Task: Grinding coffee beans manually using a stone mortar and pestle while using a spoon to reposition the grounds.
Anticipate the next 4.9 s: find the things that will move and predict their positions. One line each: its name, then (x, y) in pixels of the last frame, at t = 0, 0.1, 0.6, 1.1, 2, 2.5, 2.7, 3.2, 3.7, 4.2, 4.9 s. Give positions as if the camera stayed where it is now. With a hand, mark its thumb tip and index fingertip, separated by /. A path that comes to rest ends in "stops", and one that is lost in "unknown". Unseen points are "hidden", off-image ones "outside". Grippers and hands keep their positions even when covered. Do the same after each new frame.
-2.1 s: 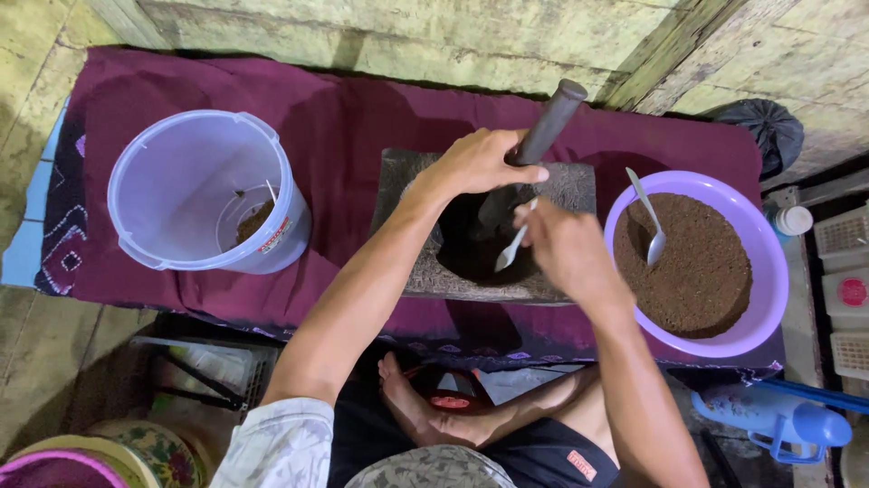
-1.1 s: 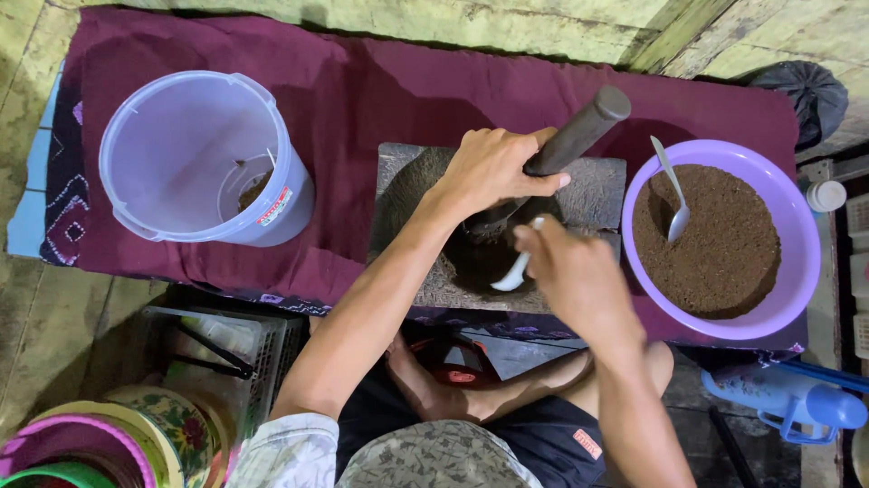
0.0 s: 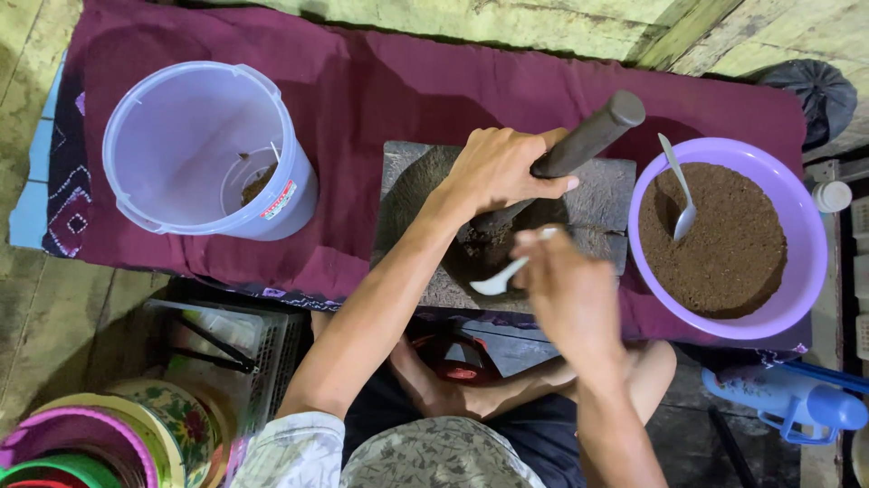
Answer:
dark cylindrical pestle: (551, 163) (553, 164) (551, 164) (554, 164) (554, 160) (548, 159) (538, 146) (532, 144) (451, 169) (439, 162) (442, 160)
white plastic spoon: (515, 266) (501, 256) (503, 246) (498, 253) (547, 238) (500, 260) (529, 238) (535, 247) (544, 222) (545, 203) (522, 209)
left hand: (569, 185)/(567, 145) (571, 186)/(567, 146) (570, 187)/(567, 143) (571, 187)/(570, 144) (571, 187)/(566, 143) (571, 180)/(559, 142) (567, 174)/(536, 158) (562, 160)/(510, 160) (477, 176)/(474, 162) (459, 169)/(464, 155) (470, 159)/(469, 144)
right hand: (529, 237)/(520, 252) (511, 238)/(506, 253) (520, 227)/(505, 241) (516, 238)/(503, 252) (555, 232)/(551, 231) (510, 247)/(509, 249) (537, 235)/(536, 244) (541, 230)/(540, 237) (554, 217)/(553, 222) (554, 210)/(546, 206) (542, 210)/(531, 210)

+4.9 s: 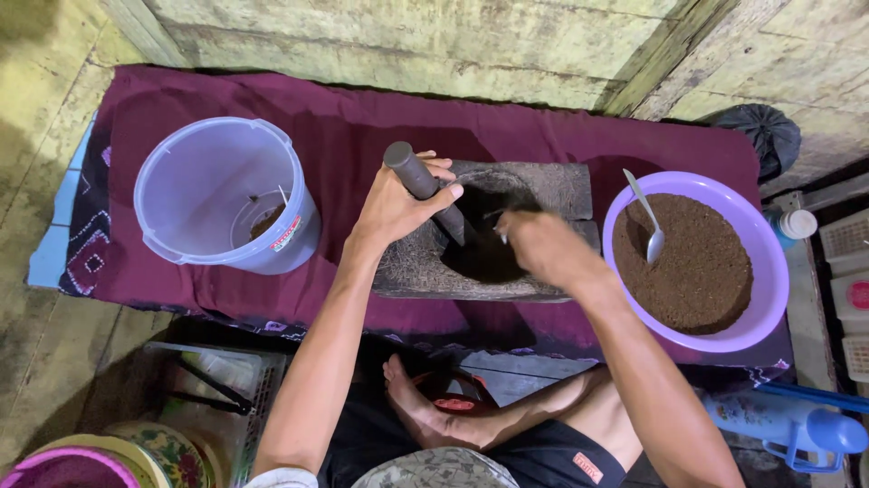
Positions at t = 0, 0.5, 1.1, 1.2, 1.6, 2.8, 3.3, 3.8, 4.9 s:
dark cylindrical pestle: (430, 194) (433, 193) (437, 192) (435, 193) (437, 207) (402, 184) (379, 181) (376, 188) (379, 162)
white plastic spoon: (504, 236) (499, 215) (512, 226) (518, 215) (498, 206) (521, 222) (535, 239) (538, 244) (529, 250)
left hand: (455, 192)/(453, 180) (459, 195)/(456, 170) (461, 192)/(462, 161) (462, 195)/(462, 162) (468, 212)/(466, 198) (402, 144)/(402, 168) (327, 111)/(334, 138) (324, 125)/(336, 148) (333, 98)/(341, 115)
right hand: (522, 236)/(512, 237) (502, 223)/(503, 222) (524, 232)/(514, 227) (529, 225)/(519, 221) (513, 208)/(500, 207) (530, 217)/(521, 223) (544, 229)/(534, 236) (555, 240)/(542, 239) (535, 253)/(536, 251)

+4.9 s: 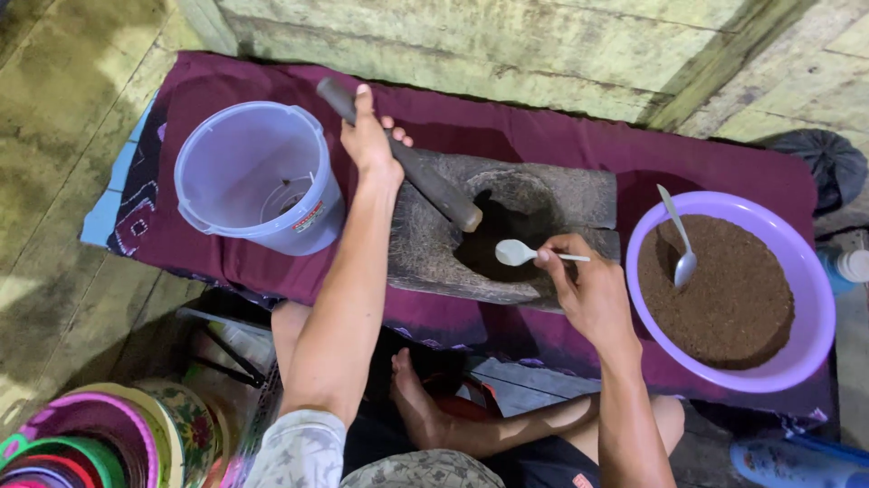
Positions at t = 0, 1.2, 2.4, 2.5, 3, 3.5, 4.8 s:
white plastic spoon: (538, 253) (520, 253) (520, 251) (523, 251) (526, 248) (507, 258) (534, 249)
left hand: (361, 90)/(369, 107) (379, 102)/(381, 108) stops
right hand: (543, 257)/(545, 256) (525, 259)/(524, 249) (521, 257)/(511, 255) (525, 256)/(514, 254) (526, 261)/(516, 259) (508, 263)/(500, 260) (534, 253)/(525, 251)

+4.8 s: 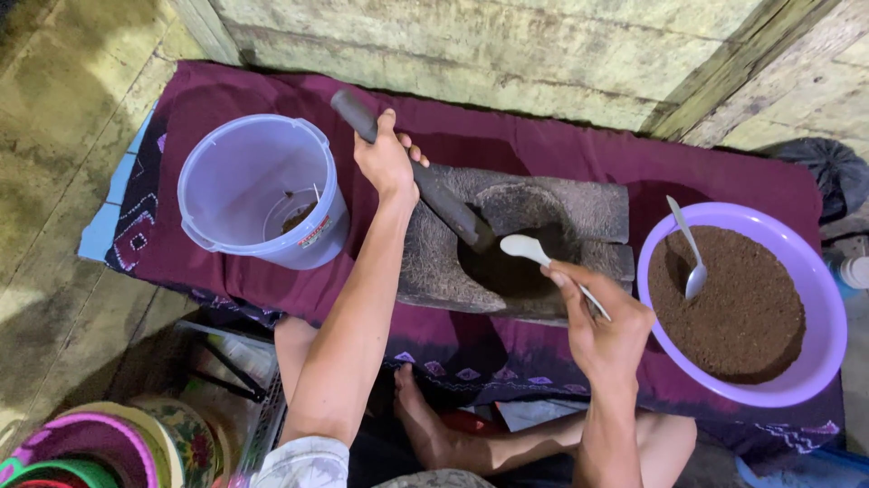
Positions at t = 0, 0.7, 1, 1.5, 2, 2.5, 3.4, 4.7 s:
dark cylindrical pestle: (413, 171) (414, 172) (414, 174) (416, 166) (420, 169) (420, 167) (420, 166) (415, 190)
white plastic spoon: (553, 267) (534, 268) (534, 271) (547, 269) (534, 269) (521, 272) (524, 269) (535, 284)
left hand: (392, 112)/(390, 122) (393, 115)/(390, 125) (391, 111)/(390, 123) (380, 112)/(385, 122) (390, 108)/(394, 123) (391, 109)/(392, 124) (399, 109)/(396, 124) (401, 132)/(390, 140)
right hand: (553, 271)/(543, 270) (537, 275)/(527, 273) (535, 276)/(527, 274) (543, 276)/(534, 275) (536, 270)/(528, 268) (524, 275)/(517, 274) (525, 274)/(517, 270) (538, 286)/(529, 285)

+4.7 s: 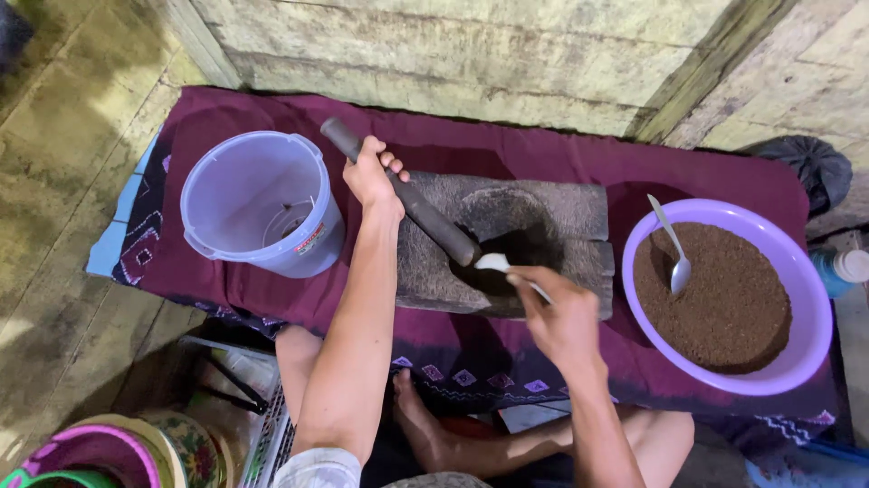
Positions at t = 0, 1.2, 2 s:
white plastic spoon: (513, 274) (539, 264) (519, 272)
right hand: (516, 276)/(508, 275) (541, 273)/(532, 272) (524, 278)/(523, 270)

